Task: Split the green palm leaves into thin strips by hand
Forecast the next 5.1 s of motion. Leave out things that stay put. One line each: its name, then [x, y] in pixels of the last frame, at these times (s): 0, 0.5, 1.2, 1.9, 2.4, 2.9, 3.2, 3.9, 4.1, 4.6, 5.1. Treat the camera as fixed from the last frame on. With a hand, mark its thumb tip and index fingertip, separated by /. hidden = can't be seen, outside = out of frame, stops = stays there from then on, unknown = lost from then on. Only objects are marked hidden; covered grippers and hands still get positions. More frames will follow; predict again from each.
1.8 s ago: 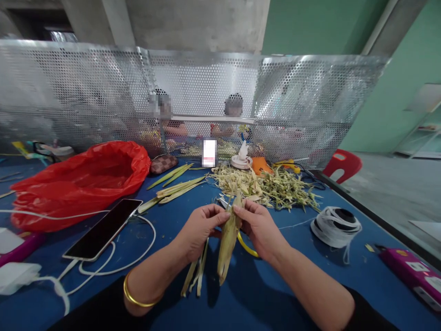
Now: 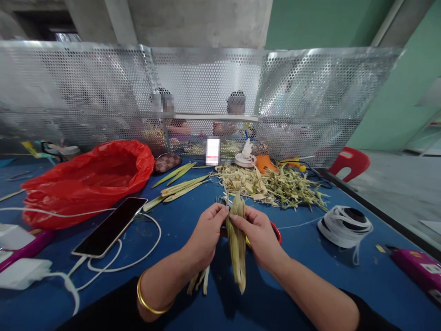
wide pale green leaf: [237, 241] [241, 229] [234, 226] [237, 224] [236, 223] [235, 220] [241, 217] [239, 215] [239, 215] [237, 210] [243, 205]
right hand: [230, 215]/[230, 217] [237, 208]/[239, 211] [229, 219]/[229, 215] [234, 215]/[232, 208] [235, 215]/[233, 208] [229, 221]/[229, 217] [235, 215]/[234, 212] [231, 218]/[233, 219] [230, 219]/[230, 218] [226, 223]/[227, 219] [232, 215]/[234, 214]

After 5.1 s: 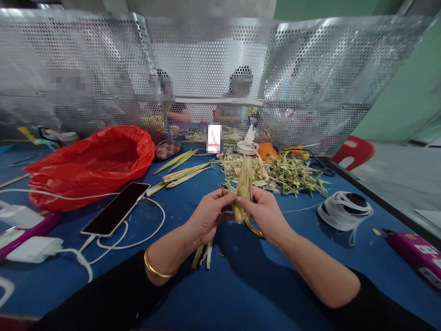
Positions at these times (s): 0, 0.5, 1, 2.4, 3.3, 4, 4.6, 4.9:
wide pale green leaf: [244, 190] [242, 190] [244, 181] [192, 162] stops
single thin leaf strip: hidden hidden [219, 189] [206, 177] [228, 200] [213, 214] [211, 213] [209, 217]
left hand: [238, 192]/[233, 198] [237, 194]/[229, 200] [222, 189]/[217, 196] [213, 178]/[211, 190] [230, 204]/[227, 220] [231, 204]/[231, 210] [229, 201]/[228, 208] [229, 205]/[227, 210]
right hand: [234, 198]/[236, 198] [233, 203]/[235, 199] [236, 202]/[237, 201] [207, 174]/[209, 180] [255, 171]/[252, 174] [235, 186]/[231, 191] [231, 189]/[235, 197] [239, 182]/[242, 191]

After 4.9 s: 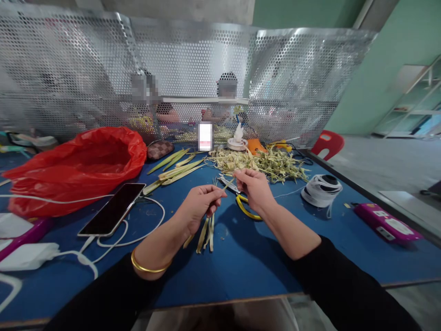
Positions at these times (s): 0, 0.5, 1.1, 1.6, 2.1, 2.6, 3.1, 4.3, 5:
single thin leaf strip: [209, 205] [209, 207] [210, 209] [207, 211] [211, 211] [232, 219] hidden hidden hidden
bunch of thin leaf strips: [207, 229] [207, 229] [207, 229] [207, 229] [207, 229] [209, 223] [224, 213] [222, 183] [198, 168]
left hand: [226, 192]/[225, 197] [228, 190]/[225, 195] [230, 195]/[225, 199] [227, 193]/[221, 196] [229, 190]/[225, 194] [215, 210]/[208, 213] [231, 197]/[224, 201] [229, 191]/[232, 202] [213, 179]/[215, 183]
right hand: [234, 171]/[236, 180] [223, 183]/[228, 188] [230, 178]/[236, 182] [226, 184]/[225, 185] [224, 182]/[226, 186] [224, 188]/[231, 191] [221, 186]/[228, 189] [228, 173]/[228, 176] [213, 189]/[214, 195]

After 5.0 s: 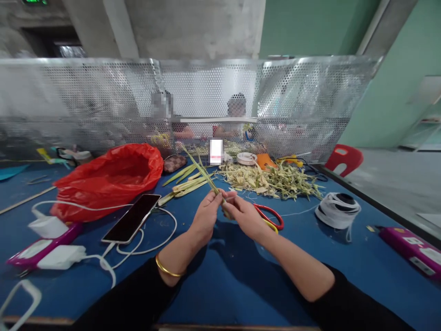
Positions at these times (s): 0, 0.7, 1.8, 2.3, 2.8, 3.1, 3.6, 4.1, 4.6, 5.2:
bunch of thin leaf strips: [210, 182] [213, 189] [228, 232] [230, 229] [232, 227] [232, 229] [228, 229] [228, 225] [237, 217] [241, 218]
left hand: [224, 193]/[226, 197] [210, 172]/[213, 171] [248, 198]/[248, 207] [243, 198]/[246, 203] [242, 200]/[245, 202] [243, 199]/[246, 202] [246, 199]/[243, 204] [241, 195]/[243, 202] [234, 188]/[236, 191] [234, 189]/[236, 189]
right hand: [223, 203]/[224, 208] [218, 207]/[222, 222] [242, 187]/[240, 194] [243, 187]/[240, 193] [241, 189]/[238, 194] [241, 191]/[247, 198] [240, 190]/[246, 199] [241, 189]/[242, 195] [231, 197]/[230, 205] [228, 197]/[229, 209]

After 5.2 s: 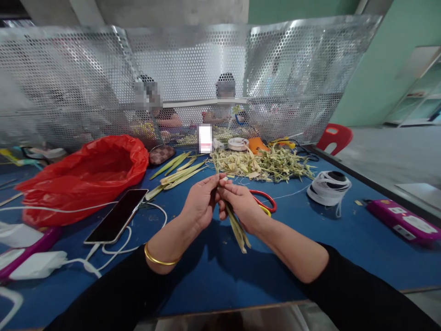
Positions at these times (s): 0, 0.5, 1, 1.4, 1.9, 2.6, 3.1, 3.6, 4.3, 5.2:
bunch of thin leaf strips: [229, 208] [219, 207] [211, 217] [201, 213] [200, 206] [241, 192] [232, 202] [225, 204] [194, 204] [188, 212]
scissors with red and yellow handles: [256, 200] [256, 200] [256, 200] [256, 200] [244, 192] [348, 221] [342, 226] [348, 226] [355, 227] [287, 216]
thin white string: [291, 194] [291, 194] [291, 194] [291, 194] [291, 194] [291, 194] [294, 190] [293, 179] [266, 175] [247, 191]
left hand: [222, 177]/[225, 177] [220, 174]/[221, 177] [234, 184]/[233, 196] [221, 178]/[222, 182] [219, 173]/[221, 177] [257, 187]/[259, 194] [258, 198]/[259, 203] [255, 184]/[247, 189] [211, 178]/[212, 178] [219, 183]/[212, 190]
right hand: [216, 186]/[218, 198] [222, 187]/[228, 196] [230, 178]/[237, 187] [249, 171]/[245, 172] [258, 204]/[253, 197] [352, 249]/[337, 231] [337, 253]/[331, 218] [342, 251]/[336, 220] [378, 228]/[354, 247] [294, 226]/[293, 217]

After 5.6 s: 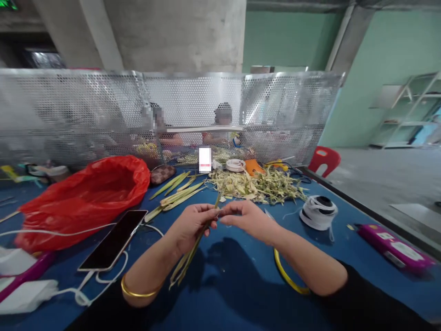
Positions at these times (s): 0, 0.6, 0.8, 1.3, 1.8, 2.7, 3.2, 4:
bunch of thin leaf strips: [197, 239] [205, 243] [207, 242] [208, 245] [204, 219] [176, 229] [186, 222] [178, 230]
thin white string: [222, 213] [227, 200] [224, 203] [230, 209] [234, 204] [216, 216] [229, 220] [223, 216]
left hand: [225, 211]/[218, 217] [222, 214]/[223, 215] [223, 212]/[224, 213] [225, 216]/[227, 219] [222, 212]/[221, 213] [215, 212]/[219, 213] [215, 228]/[219, 233] [214, 219]/[215, 223]
right hand: [221, 220]/[221, 221] [244, 196]/[242, 203] [238, 204]/[237, 209] [231, 213]/[229, 219] [238, 205]/[237, 209] [226, 232]/[225, 241] [233, 213]/[235, 227] [226, 234]/[231, 244]

